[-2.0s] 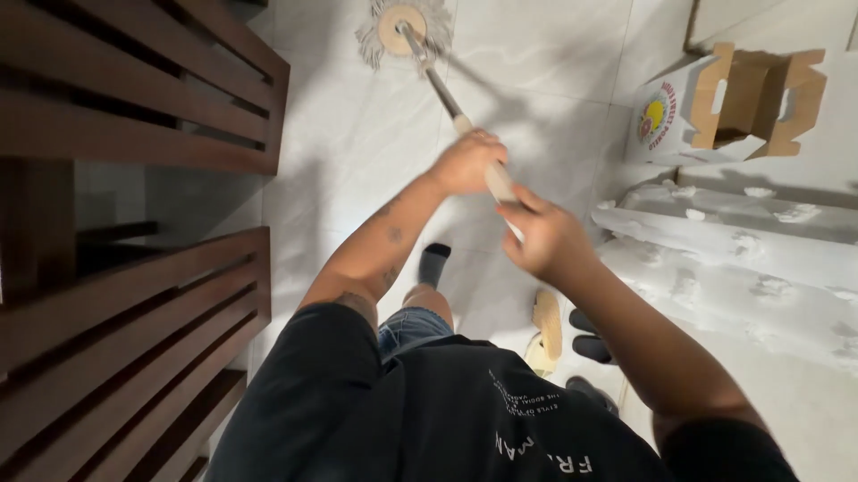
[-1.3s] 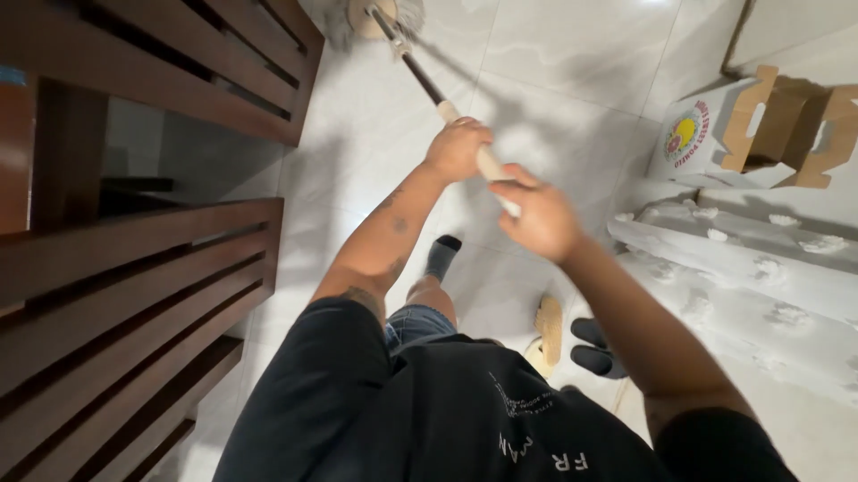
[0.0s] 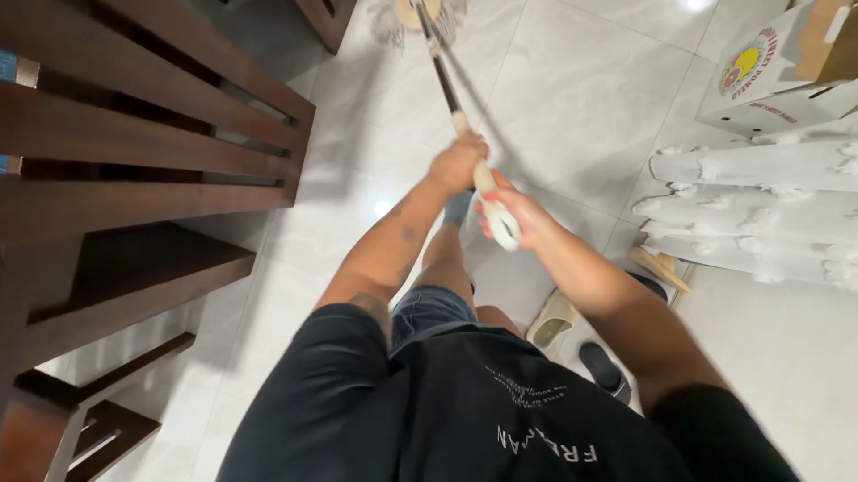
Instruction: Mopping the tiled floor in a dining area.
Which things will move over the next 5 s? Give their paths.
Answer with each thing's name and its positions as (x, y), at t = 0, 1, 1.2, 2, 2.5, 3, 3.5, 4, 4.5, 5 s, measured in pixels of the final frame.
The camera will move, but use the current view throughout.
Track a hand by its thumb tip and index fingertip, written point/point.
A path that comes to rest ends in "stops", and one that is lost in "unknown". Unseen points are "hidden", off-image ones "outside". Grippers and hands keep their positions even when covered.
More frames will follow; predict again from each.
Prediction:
left hand: (477, 168)/(482, 160) (638, 183)/(654, 178) (669, 147)/(690, 142) (682, 216)/(685, 216) (723, 275)/(725, 280) (757, 331)/(756, 332) (656, 396)/(660, 398) (664, 429)/(672, 435) (629, 476)/(652, 474) (603, 472)/(611, 464)
right hand: (487, 194)/(487, 168) (694, 192)/(681, 172) (731, 132)/(720, 117) (727, 229)/(719, 216) (759, 294)/(751, 283) (832, 365)/(811, 337) (698, 471)/(693, 435) outside/(699, 474) outside outside/(624, 472)

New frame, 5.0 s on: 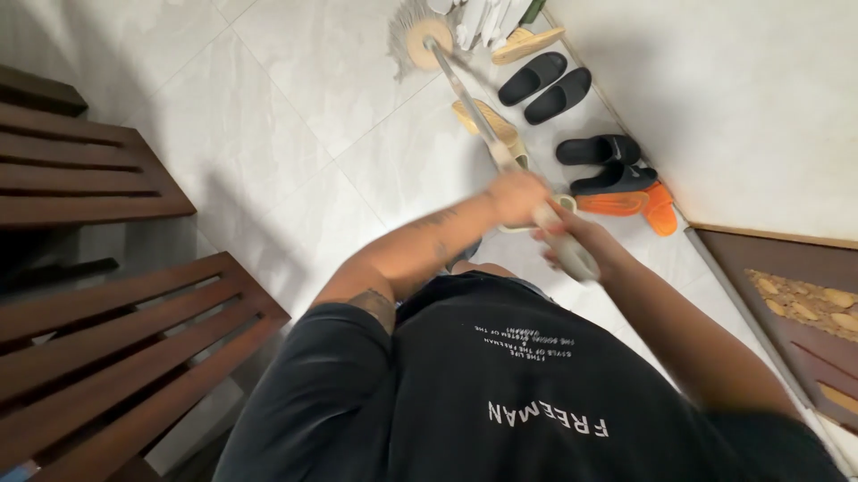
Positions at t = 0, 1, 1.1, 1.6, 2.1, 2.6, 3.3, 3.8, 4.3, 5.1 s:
left hand: (535, 217)/(536, 205) (460, 240)/(463, 221) (461, 251)/(463, 233) (416, 224)/(414, 213) (447, 248)/(442, 234) (444, 231)/(437, 217) (357, 190)/(340, 171) (269, 194)/(256, 178) (183, 179)/(169, 161) (206, 223)/(201, 217)
right hand: (555, 226)/(546, 199) (459, 291)/(452, 267) (461, 303)/(452, 279) (411, 280)/(400, 258) (440, 287)/(421, 268) (433, 262)/(410, 239) (359, 213)/(336, 196) (259, 221)/(241, 213) (168, 202)/(146, 190) (160, 264)/(137, 252)

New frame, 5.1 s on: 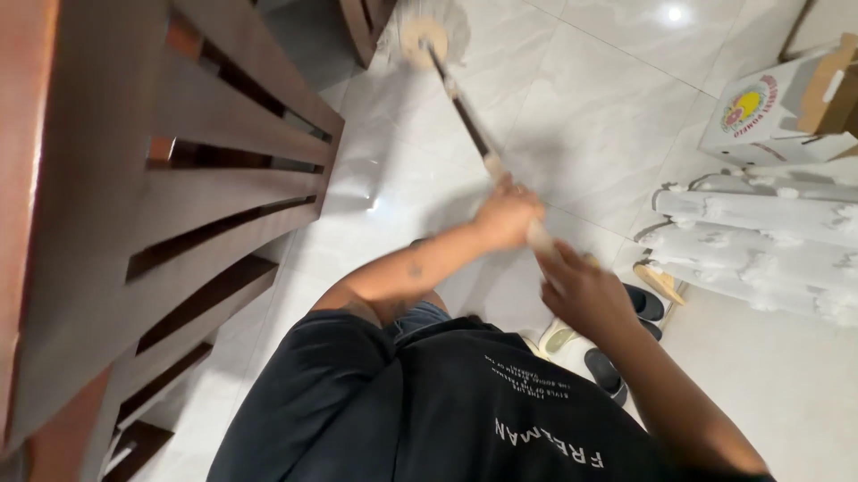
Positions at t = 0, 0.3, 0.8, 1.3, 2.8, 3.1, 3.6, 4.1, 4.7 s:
left hand: (528, 233)/(531, 225) (529, 231)/(527, 222) (534, 328)/(535, 316) (528, 304)/(531, 293) (475, 203)/(472, 191) (548, 282)/(548, 273) (533, 300)/(534, 295) (594, 340)/(596, 341) (621, 406)/(628, 404)
right hand: (546, 283)/(540, 251) (542, 282)/(535, 257) (565, 390)/(554, 366) (568, 365)/(557, 347) (495, 253)/(478, 224) (583, 351)/(569, 319) (554, 366)/(544, 319) (617, 388)/(608, 356) (640, 465)/(637, 432)

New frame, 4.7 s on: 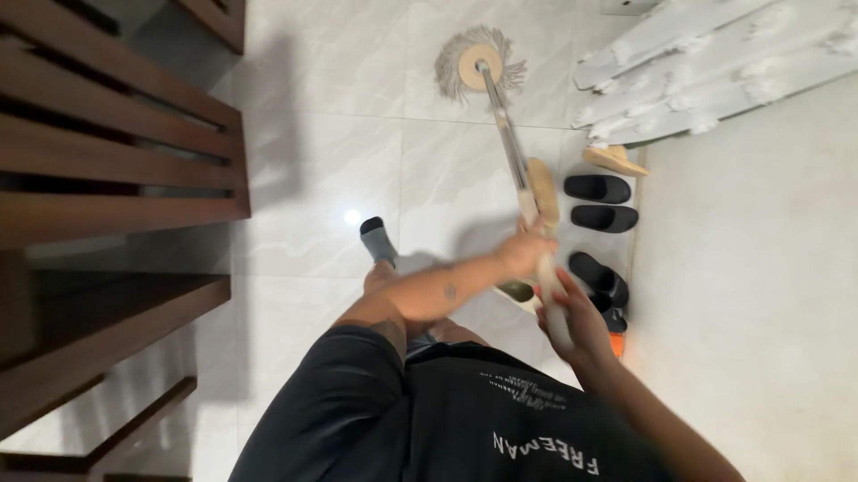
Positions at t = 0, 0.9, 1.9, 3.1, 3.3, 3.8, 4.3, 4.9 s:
left hand: (544, 257)/(552, 254) (553, 227)/(568, 219) (594, 334)/(599, 316) (435, 295)/(431, 283) (428, 344)/(429, 326) (325, 319)/(328, 305) (309, 298)/(313, 297) (365, 283)/(377, 279)
right hand: (557, 295)/(555, 269) (554, 260)/(572, 240) (616, 397)/(621, 349) (437, 356)/(433, 316) (427, 419)/(422, 369) (307, 400)/(291, 351) (277, 358)/(281, 322) (340, 327)/(360, 299)

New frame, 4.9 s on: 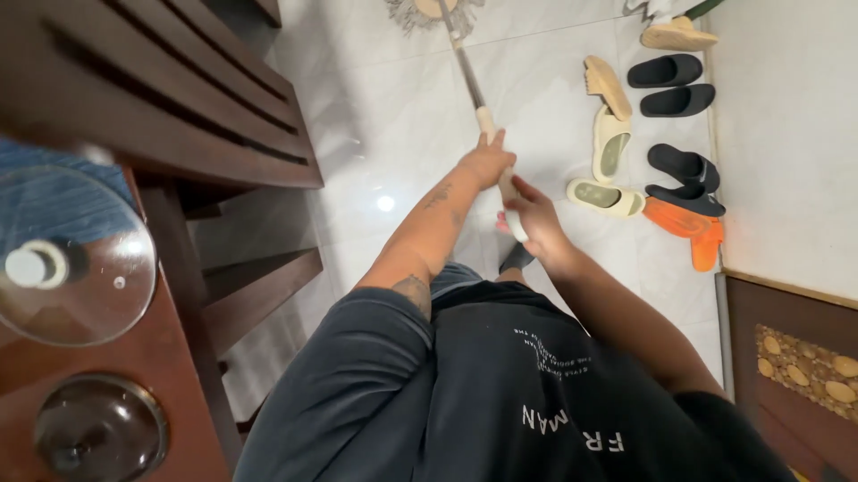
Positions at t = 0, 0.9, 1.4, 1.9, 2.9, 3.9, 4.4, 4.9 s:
left hand: (503, 171)/(511, 166) (661, 214)/(662, 214) (665, 141)/(671, 136) (700, 124)/(701, 113) (654, 364)/(679, 347) (622, 317)/(619, 308) (629, 386)/(631, 376) (634, 439)/(646, 426)
right hand: (507, 202)/(511, 178) (688, 248)/(685, 230) (680, 159)/(686, 132) (736, 163)/(739, 130) (683, 412)/(681, 378) (638, 383)/(632, 358) (666, 465)/(650, 447) outside

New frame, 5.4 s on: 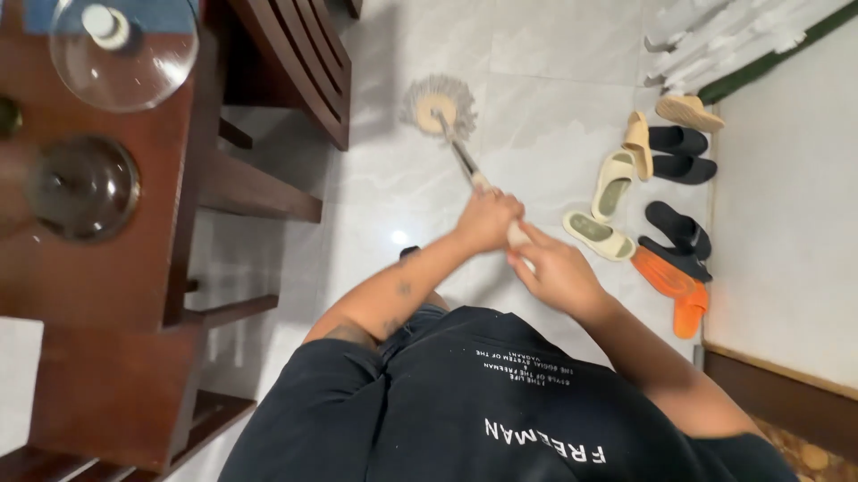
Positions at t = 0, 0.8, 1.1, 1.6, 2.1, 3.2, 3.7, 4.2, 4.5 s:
left hand: (518, 231)/(515, 218) (443, 167)/(446, 157) (408, 129)/(417, 114) (416, 116)/(419, 105) (454, 214)/(455, 203) (530, 230)/(541, 217) (551, 148)/(564, 133) (558, 190)/(562, 185) (570, 182)/(584, 176)
right hand: (512, 262)/(513, 254) (438, 186)/(431, 176) (408, 131)/(392, 117) (406, 126)/(393, 104) (453, 243)/(442, 222) (516, 257)/(525, 260) (524, 136)/(532, 136) (539, 171)/(548, 174) (556, 162)/(565, 166)

